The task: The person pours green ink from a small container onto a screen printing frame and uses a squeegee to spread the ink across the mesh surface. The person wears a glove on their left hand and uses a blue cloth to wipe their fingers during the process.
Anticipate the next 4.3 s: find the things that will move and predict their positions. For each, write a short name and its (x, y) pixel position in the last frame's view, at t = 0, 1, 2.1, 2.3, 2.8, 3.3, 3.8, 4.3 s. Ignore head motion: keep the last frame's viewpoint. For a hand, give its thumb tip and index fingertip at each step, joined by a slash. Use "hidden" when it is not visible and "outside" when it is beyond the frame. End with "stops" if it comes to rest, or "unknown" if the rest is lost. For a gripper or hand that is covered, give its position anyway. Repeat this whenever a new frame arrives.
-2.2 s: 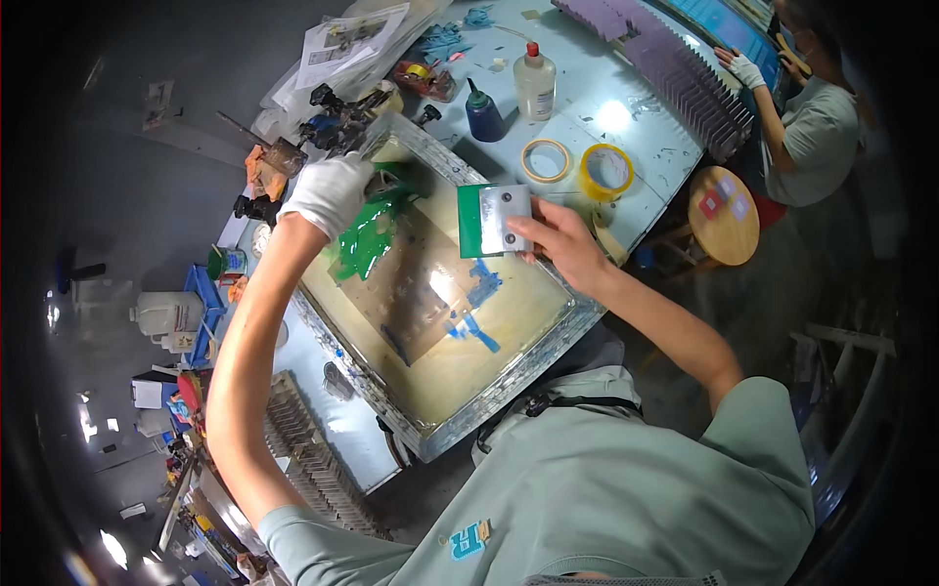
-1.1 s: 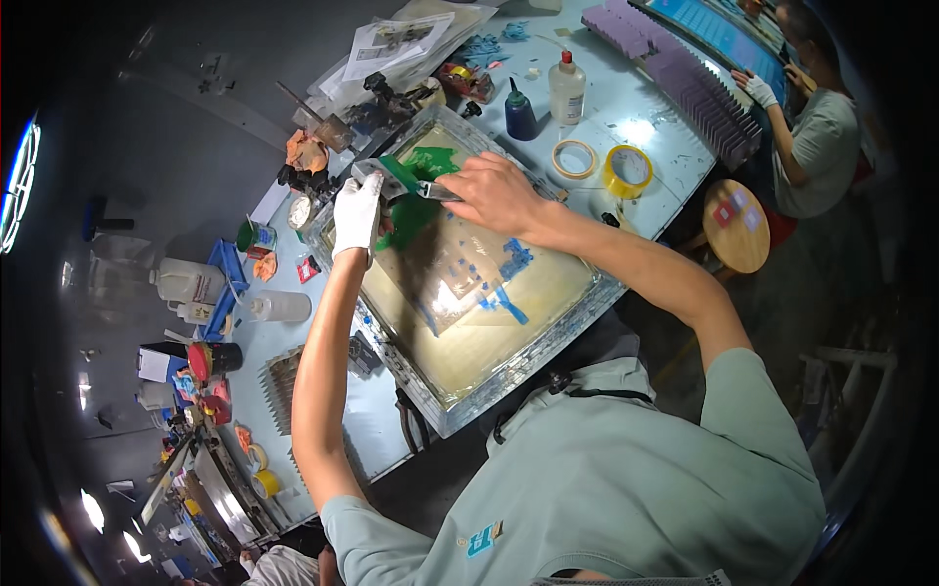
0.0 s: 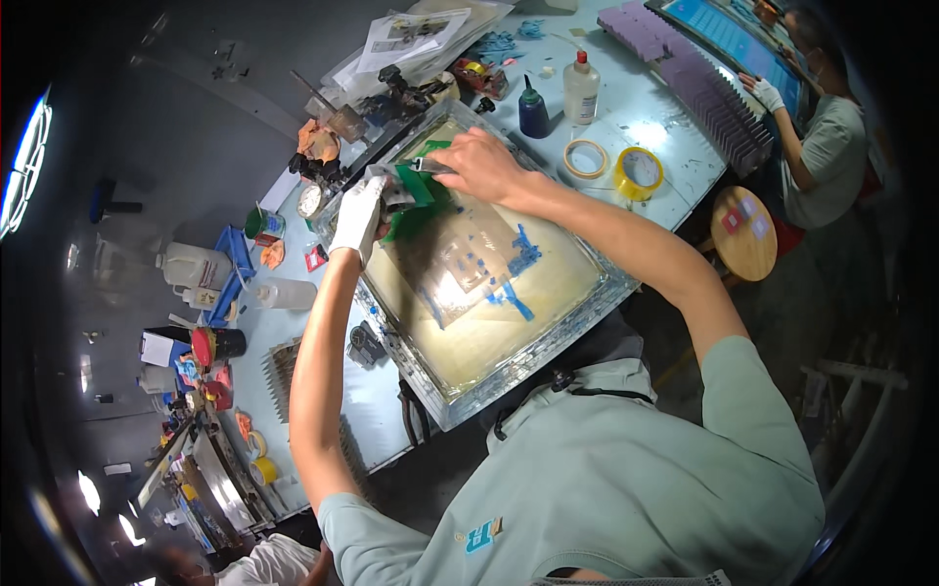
metal squeegee with green blade: (428, 166) (429, 159) (447, 162) (445, 179) (442, 183) (436, 151) (422, 148) (414, 150)
metal squeegee with green blade: (396, 186) (381, 189) (387, 190) (389, 190) (399, 191) (370, 189) stops
left hand: (385, 176)/(389, 191) (353, 183)/(370, 185) (365, 203)/(373, 183) (365, 204)/(374, 185) (377, 206)/(386, 184) (358, 206)/(355, 188) (364, 209)/(354, 190) (369, 209)/(359, 188)
right hand: (441, 179)/(436, 161) (438, 171)/(458, 166) (457, 179)/(455, 159) (462, 195)/(452, 172) (457, 198)/(443, 175) (440, 164)/(455, 151) (425, 161)/(445, 155) (420, 160)/(437, 154)

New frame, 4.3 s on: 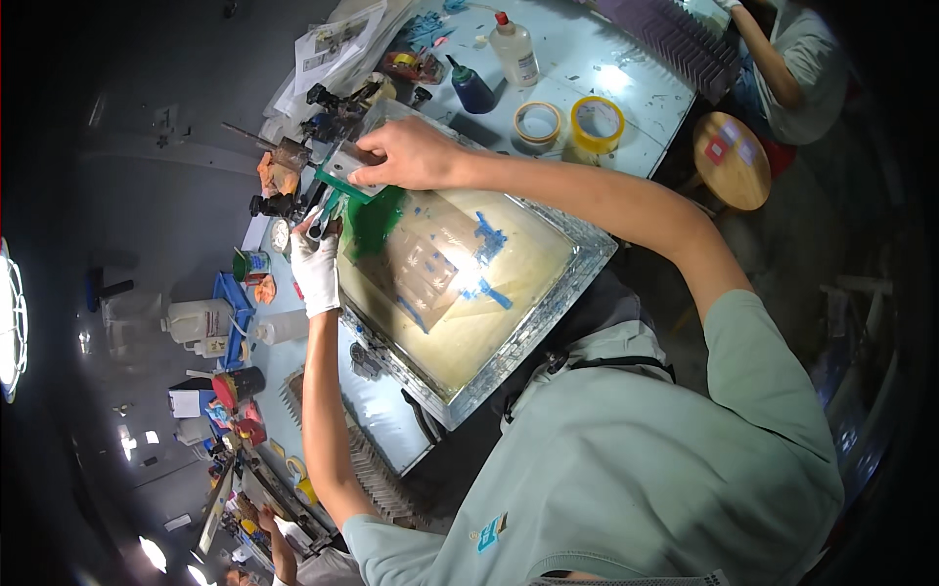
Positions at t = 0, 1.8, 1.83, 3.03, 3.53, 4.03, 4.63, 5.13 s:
metal squeegee with green blade: (348, 170) (377, 205) (377, 206) (364, 174) (362, 176) (357, 183) (363, 166) (370, 170)
metal squeegee with green blade: (324, 211) (332, 208) (332, 208) (322, 228) (335, 228) (331, 227) (324, 218) (346, 204)
left hand: (332, 231)/(318, 214) (306, 198)/(313, 208) (306, 198)/(314, 208) (299, 224)/(313, 233) (317, 224)/(327, 221) (315, 225)/(328, 230) (312, 235)/(316, 227) (331, 223)/(338, 213)
right hand: (354, 180)/(373, 166) (400, 211)/(378, 194) (402, 212)/(379, 195) (374, 188)/(370, 163) (366, 185)/(374, 166) (364, 194)/(384, 175) (370, 179)/(388, 161) (373, 186)/(379, 164)

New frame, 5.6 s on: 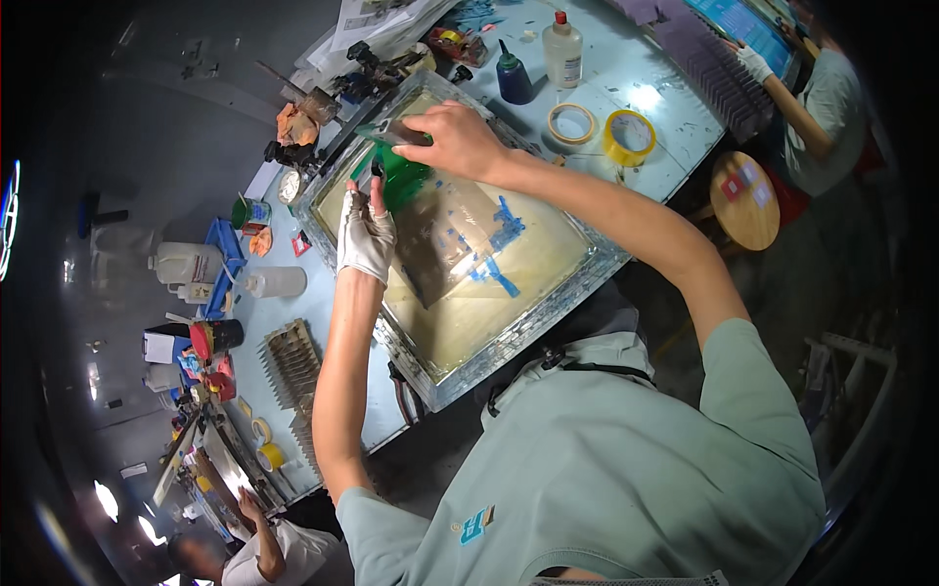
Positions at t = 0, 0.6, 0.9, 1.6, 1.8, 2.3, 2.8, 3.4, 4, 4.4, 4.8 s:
metal squeegee with green blade: (401, 133) (400, 134) (407, 123) (408, 139) (413, 127) (409, 150) (414, 127) (432, 115) (452, 109) (465, 105) (480, 105)
metal squeegee with green blade: (367, 168) (376, 168) (374, 167) (370, 171) (370, 172) (352, 177) (347, 182) (337, 206) (270, 256) (229, 302) (253, 272)
left hand: (347, 189)/(353, 178) (356, 183)/(369, 176) (356, 184)/(366, 177) (367, 180)/(372, 178) (370, 180)/(371, 179) (353, 181)/(351, 181) (345, 193)/(343, 190) (320, 232)/(325, 223) (279, 276)/(275, 261) (240, 308)/(236, 307) (264, 277)/(261, 279)
right hand: (399, 152)/(414, 133) (403, 156)/(411, 131) (410, 142)/(423, 123) (409, 155)/(409, 131) (418, 145)/(419, 121) (426, 163)/(410, 137) (422, 141)/(419, 119) (431, 111)/(452, 113) (459, 107)/(463, 105) (472, 103)/(473, 96) (490, 103)/(491, 96)

